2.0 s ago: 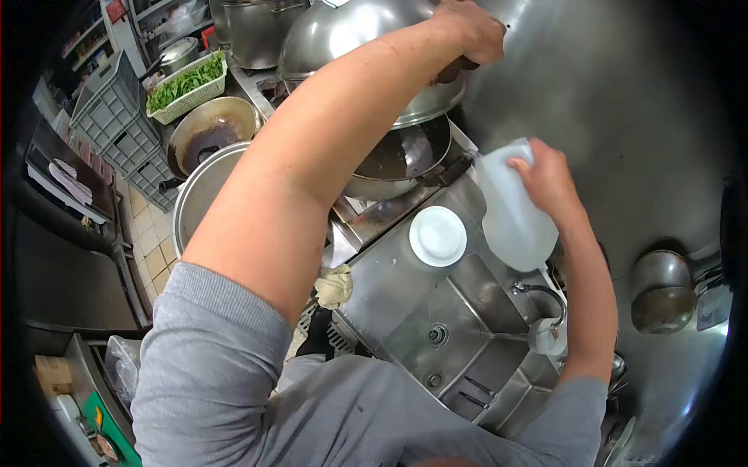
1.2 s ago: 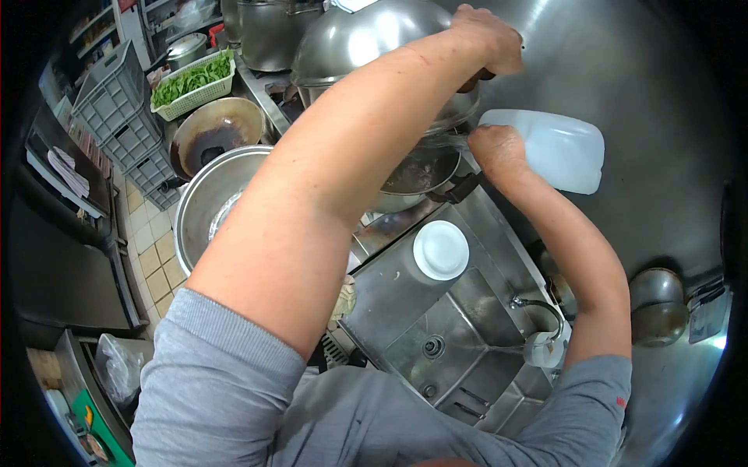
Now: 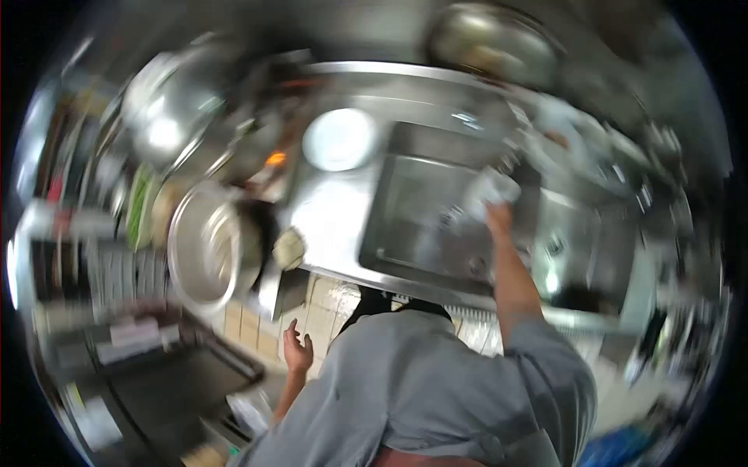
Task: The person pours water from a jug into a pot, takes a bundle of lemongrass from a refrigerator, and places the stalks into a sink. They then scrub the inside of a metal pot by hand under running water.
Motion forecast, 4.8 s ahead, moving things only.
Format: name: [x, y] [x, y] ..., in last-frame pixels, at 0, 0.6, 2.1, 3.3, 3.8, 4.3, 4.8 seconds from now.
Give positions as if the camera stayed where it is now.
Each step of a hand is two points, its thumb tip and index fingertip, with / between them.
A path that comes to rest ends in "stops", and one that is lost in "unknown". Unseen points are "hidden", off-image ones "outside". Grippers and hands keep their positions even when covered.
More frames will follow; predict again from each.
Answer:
translucent plastic jug: [493, 193] [305, 348] stops
clear jar with yellow lid: hidden outside outside [190, 379] [154, 346] [152, 339] hidden
refrigerator door: hidden [132, 345] [132, 345] [123, 320] [119, 296] [122, 292] [124, 290]
left hand: [305, 336]/[297, 323] [344, 408]/[346, 406] outside [198, 380]/[199, 385] [160, 350]/[163, 352] [158, 338]/[160, 339] [169, 349]/[171, 349]
right hand: [484, 201]/[494, 201] [286, 343]/[289, 341] [163, 373]/[161, 370] [89, 326]/[89, 323] [83, 305]/[84, 303] [88, 290]/[89, 288] [88, 285]/[88, 282]

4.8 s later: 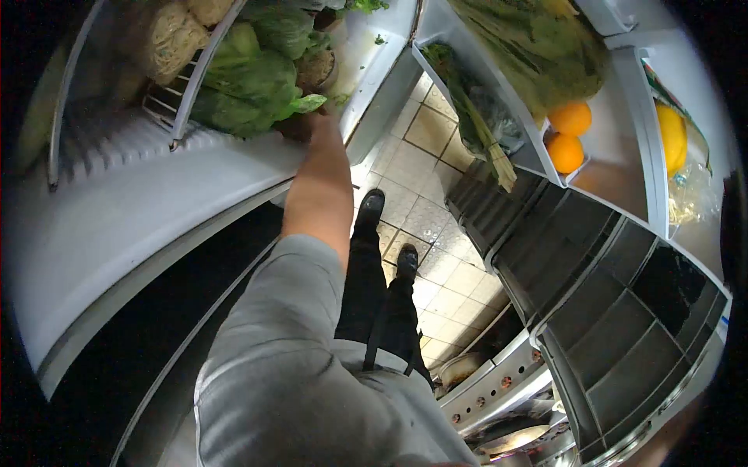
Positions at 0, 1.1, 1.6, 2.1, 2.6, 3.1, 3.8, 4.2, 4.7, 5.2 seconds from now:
refrigerator door: [590, 123] [624, 135] [609, 85] [380, 49] stops
bundle of lemongrass: [470, 114] [468, 133] [282, 418] outside outside outside outside outside outside outside
red rubber band: hidden hidden hidden hidden outside outside outside outside [257, 458] [239, 444]
orange rubber band: hidden hidden [387, 375] outside hidden hidden hidden hidden hidden hidden
left hand: [304, 104]/[304, 105] [468, 144]/[470, 126] [256, 401]/[239, 374] outside outside outside outside outside outside outside

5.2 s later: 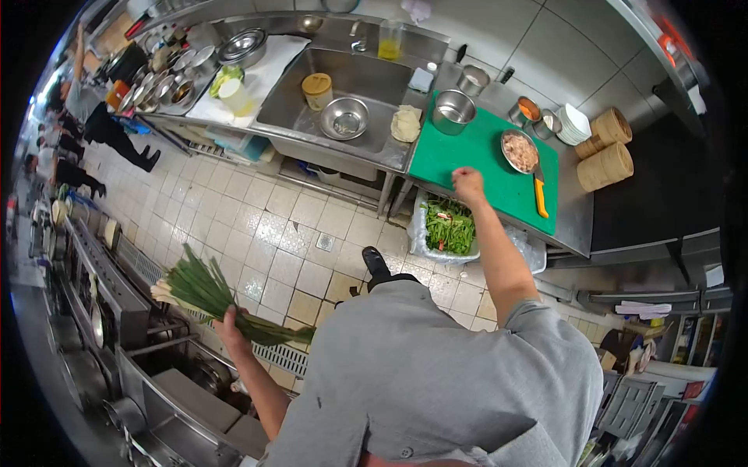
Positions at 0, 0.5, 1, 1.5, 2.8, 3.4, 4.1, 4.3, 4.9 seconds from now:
bundle of lemongrass: [224, 309] [232, 223] [224, 209] [220, 177] [218, 240] [267, 194] [319, 211] [302, 209] [242, 195]
small steel pot: [453, 112] [455, 108] [580, 158] [580, 202] stops
red rubber band: [430, 195] [455, 167] stops
orange rubber band: hidden [300, 242] [287, 239] [297, 171] [235, 203] [269, 177] [353, 179] hidden hidden
left hand: [229, 304]/[225, 299] [233, 216]/[225, 213] [233, 203]/[225, 204] [194, 168]/[203, 158] [235, 217]/[197, 195] [276, 201]/[259, 187] [316, 221]/[309, 207] [297, 225]/[291, 209] [219, 172]/[204, 165]
right hand: [452, 172]/[453, 173] [463, 114]/[464, 120] [575, 168]/[573, 167] [551, 178]/[554, 175] [238, 194]/[240, 181] [275, 177]/[278, 173] [352, 167]/[356, 172] [396, 185]/[396, 189] [489, 146]/[486, 146]

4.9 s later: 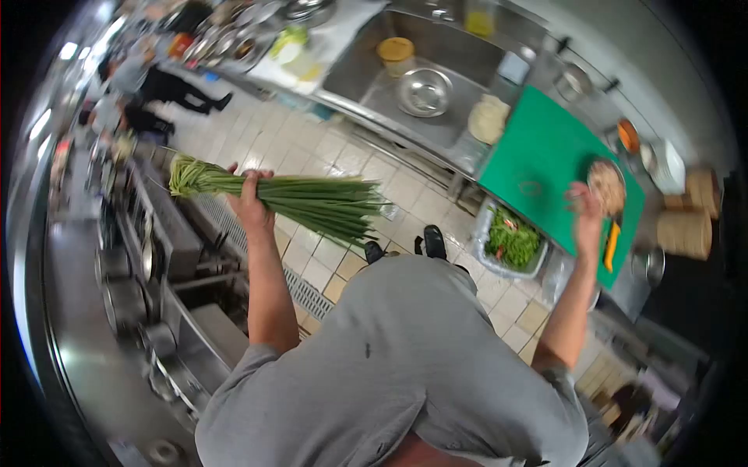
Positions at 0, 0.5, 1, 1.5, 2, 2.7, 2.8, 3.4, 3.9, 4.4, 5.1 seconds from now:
bundle of lemongrass: [278, 196] [302, 270] [266, 254] [220, 271] [231, 226] [218, 282] [218, 275] [217, 278] [231, 275] [268, 248] [262, 244]
dark rubber band: hidden hidden [219, 218] [217, 213] [215, 207] [204, 271] [214, 272] [205, 267] [212, 258] hidden hidden
left hand: [253, 172]/[239, 162] [297, 262]/[286, 252] [285, 301]/[262, 275] [191, 274]/[182, 254] [188, 302]/[190, 294] [213, 267]/[201, 260] [223, 269]/[210, 261] [215, 269]/[202, 252] [229, 251]/[207, 234] [271, 245]/[255, 219] [274, 245]/[266, 224]
right hand: [573, 188]/[570, 184] [282, 211]/[299, 234] [255, 242]/[255, 234] [243, 273]/[224, 250] [242, 244]/[224, 227] [239, 261]/[237, 257] [213, 253]/[204, 238] [193, 259]/[186, 252] [222, 253]/[216, 251] [260, 229]/[270, 223] [543, 165]/[548, 164]

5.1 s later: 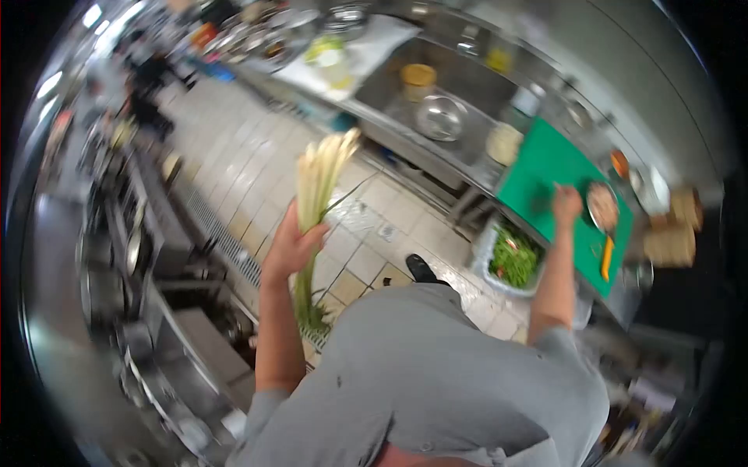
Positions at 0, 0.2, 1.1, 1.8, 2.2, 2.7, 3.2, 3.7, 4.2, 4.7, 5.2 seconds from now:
bundle of lemongrass: [312, 222] [312, 206] [287, 225] [293, 231] [348, 176] [391, 138] [385, 102] [428, 163] [427, 426] outside outside
small bunch of lemongrass stalks: hidden hidden hidden hidden hidden hidden hidden [457, 190] [407, 432] outside outside
left hand: [326, 225]/[321, 201] [324, 213]/[306, 184] [312, 222]/[290, 196] [317, 218]/[304, 195] [366, 169]/[335, 144] [408, 137]/[406, 118] [407, 111]/[409, 86] [438, 176]/[453, 153] [439, 432]/[469, 424] outside outside
right hand: [552, 185]/[556, 184] [560, 178]/[573, 166] [289, 183]/[287, 158] [293, 152]/[278, 124] [328, 162]/[344, 108] [387, 102]/[403, 78] [402, 69]/[414, 56] [476, 155]/[490, 157] [456, 440]/[486, 457] outside outside

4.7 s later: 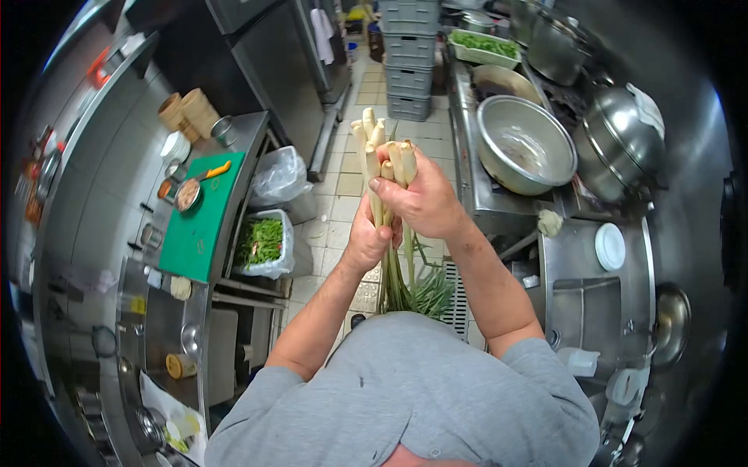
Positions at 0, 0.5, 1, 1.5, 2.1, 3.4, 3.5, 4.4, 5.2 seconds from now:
bundle of lemongrass: [386, 216] [391, 226] [384, 243] [473, 297] [556, 354] [553, 345] [555, 346] [463, 279] [442, 250]
small bunch of lemongrass stalks: [406, 198] [418, 229] [467, 289] [550, 334] [597, 387] [595, 381] [593, 385] [591, 446] hidden
left hand: [388, 223]/[394, 191] [386, 225]/[420, 192] [398, 247]/[409, 233] [489, 297]/[497, 290] [575, 350]/[578, 339] [570, 349]/[579, 329] [574, 347]/[586, 321] [473, 192]/[471, 195] [465, 213]/[464, 191]
right hand: [376, 183]/[377, 158] [410, 184]/[407, 170] [485, 219]/[499, 198] [570, 261]/[569, 254] [623, 349]/[626, 341] [633, 340]/[634, 330] [628, 341]/[633, 331] unknown

